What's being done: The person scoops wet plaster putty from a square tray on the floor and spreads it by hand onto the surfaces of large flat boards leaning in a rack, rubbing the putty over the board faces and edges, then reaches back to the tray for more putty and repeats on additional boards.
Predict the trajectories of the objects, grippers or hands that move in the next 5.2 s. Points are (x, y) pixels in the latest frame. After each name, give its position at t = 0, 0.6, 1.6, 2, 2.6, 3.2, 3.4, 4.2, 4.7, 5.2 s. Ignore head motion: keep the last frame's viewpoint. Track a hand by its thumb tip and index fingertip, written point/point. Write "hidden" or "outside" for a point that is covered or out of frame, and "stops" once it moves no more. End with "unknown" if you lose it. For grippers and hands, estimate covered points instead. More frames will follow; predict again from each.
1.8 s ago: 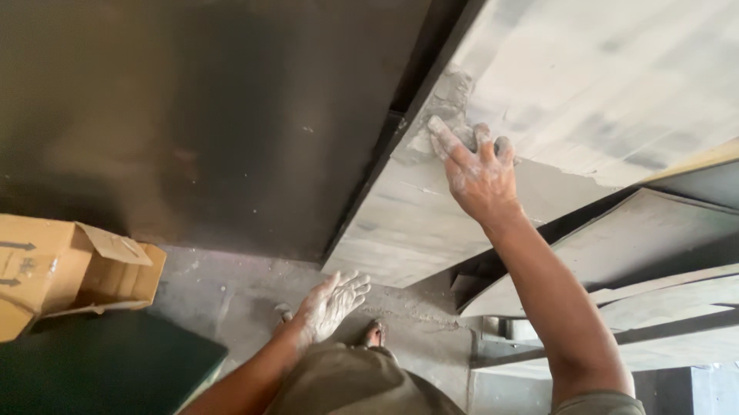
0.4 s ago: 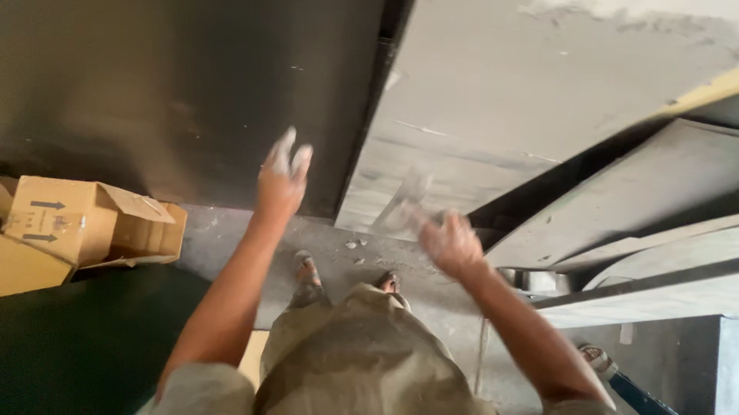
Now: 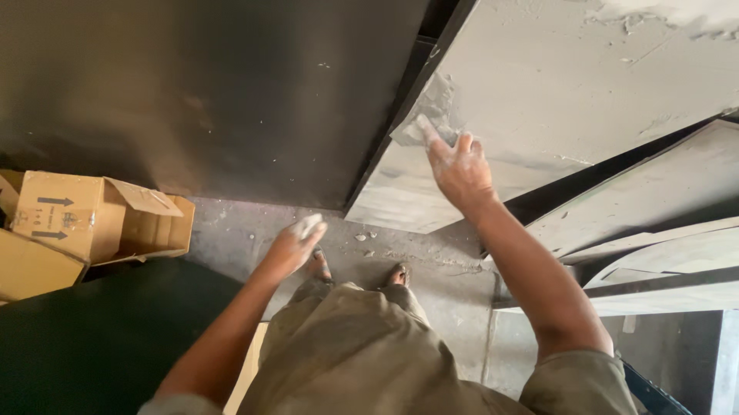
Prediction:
wide putty scraper: (430, 118) (604, 167) outside outside (559, 157) (467, 63) (566, 99) outside outside outside
left hand: (323, 229)/(316, 218) (416, 245)/(408, 234) (392, 218)/(390, 211) (386, 208)/(384, 202) (405, 211)/(405, 203) (381, 226)/(385, 221) (389, 218)/(393, 214) (475, 143)/(514, 151) (432, 178)/(457, 184) (445, 169)/(469, 170)
right hand: (441, 155)/(434, 139) (598, 200)/(598, 193) (568, 31)/outside outside (551, 189)/(552, 167) (487, 117)/(485, 98) (573, 150)/(569, 122) (641, 85)/(653, 32) (696, 8)/outside outside

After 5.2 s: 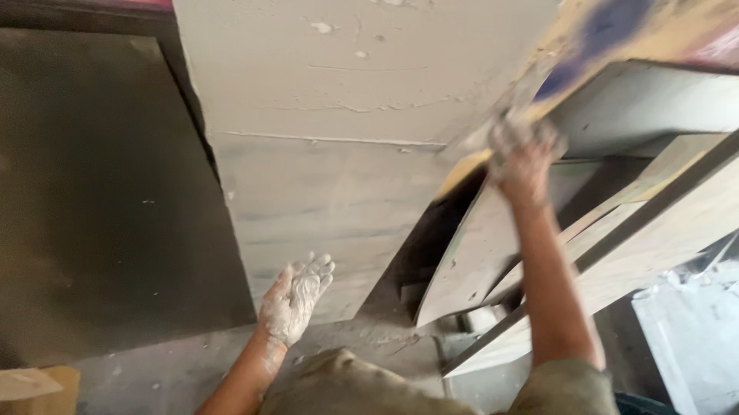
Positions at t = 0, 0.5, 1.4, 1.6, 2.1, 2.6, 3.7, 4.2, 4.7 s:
wide putty scraper: (502, 118) (334, 319) (477, 172) (531, 131) hidden hidden (476, 171) (268, 302) (242, 101)
left hand: (285, 265)/(314, 258) (232, 232)/(296, 230) (201, 272)/(244, 281) (171, 286)/(222, 295) (162, 287)/(218, 304) (165, 288)/(224, 303) (335, 231)/(369, 222) (183, 227)/(270, 216) (200, 258)/(255, 277)
right hand: (493, 162)/(494, 135) (347, 349)/(332, 332) (487, 212)/(516, 177) (547, 156)/(581, 123) unknown

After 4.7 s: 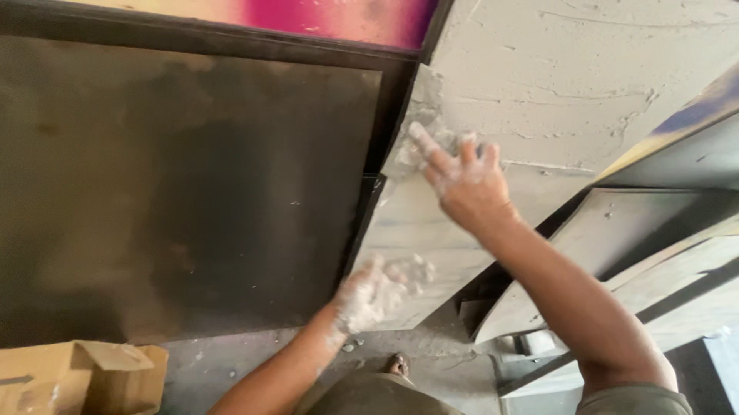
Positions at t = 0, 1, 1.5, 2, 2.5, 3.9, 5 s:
wide putty scraper: (419, 124) (614, 270) (564, 325) (426, 332) (440, 336) (502, 229) (528, 223)
left hand: (371, 254)/(410, 275) (537, 239)/(542, 226) (565, 212)/(571, 215) (426, 229)/(477, 227) (402, 237)/(463, 242) (332, 326)/(354, 347) (380, 326)/(392, 357)
right hand: (445, 177)/(426, 156) (617, 306)/(595, 274) (600, 379)/(614, 344) (454, 343)/(440, 314) (457, 374)/(443, 355) (474, 244)/(499, 227) (508, 252)/(523, 228)

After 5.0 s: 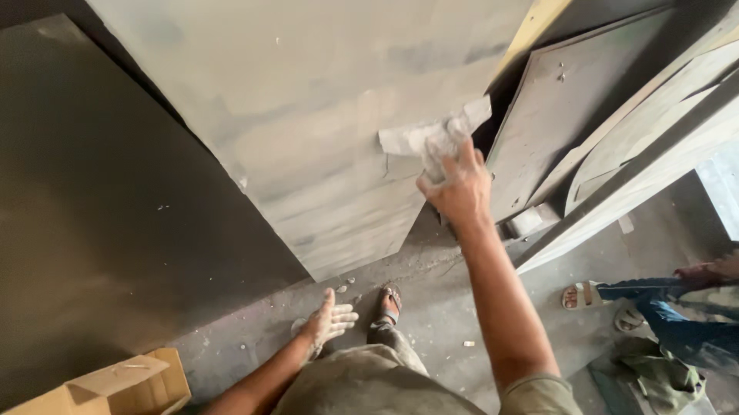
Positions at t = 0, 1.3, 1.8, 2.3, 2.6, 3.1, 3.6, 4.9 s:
wide putty scraper: (436, 134) (374, 226) (332, 228) outside outside outside (436, 227) (314, 155)
left hand: (330, 282)/(358, 302) (301, 226)/(375, 215) outside/(102, 200) (255, 256)/(307, 237) (307, 223)/(349, 215) (367, 212)/(410, 200) (378, 207)/(420, 199) outside
right hand: (424, 175)/(432, 142) (402, 273)/(380, 247) (357, 232)/(331, 230) outside outside outside (455, 233)/(435, 219) (355, 160)/(316, 130)

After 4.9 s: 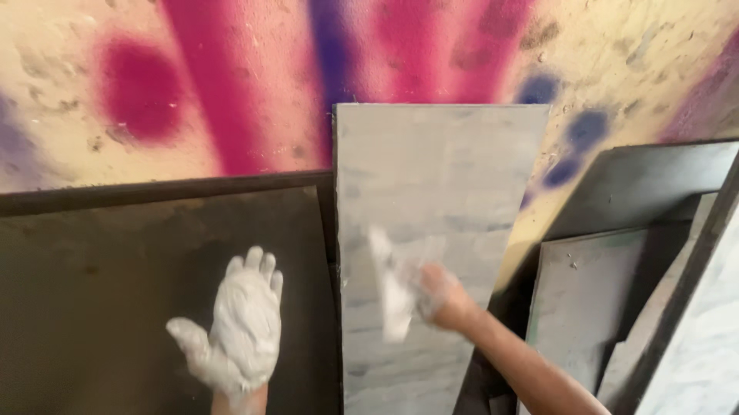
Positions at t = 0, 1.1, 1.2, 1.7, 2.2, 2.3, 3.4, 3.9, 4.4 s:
wide putty scraper: (394, 285) (450, 130) (381, 130) (387, 276) (428, 219) (413, 232) hidden (364, 387) (493, 377)
left hand: (181, 324)/(253, 262) (275, 365)/(323, 338) (267, 373)/(315, 345) (271, 346)/(313, 328) (288, 349)/(328, 344) (284, 367)/(325, 362) (280, 381)/(315, 379) outside outside
right hand: (420, 294)/(399, 268) (427, 151)/(444, 139) (371, 159)/(396, 145) (382, 310)/(405, 283) (399, 259)/(419, 247) (392, 270)/(409, 259) (413, 212)/(427, 199) (351, 410)/(357, 384) (504, 401)/(497, 368)

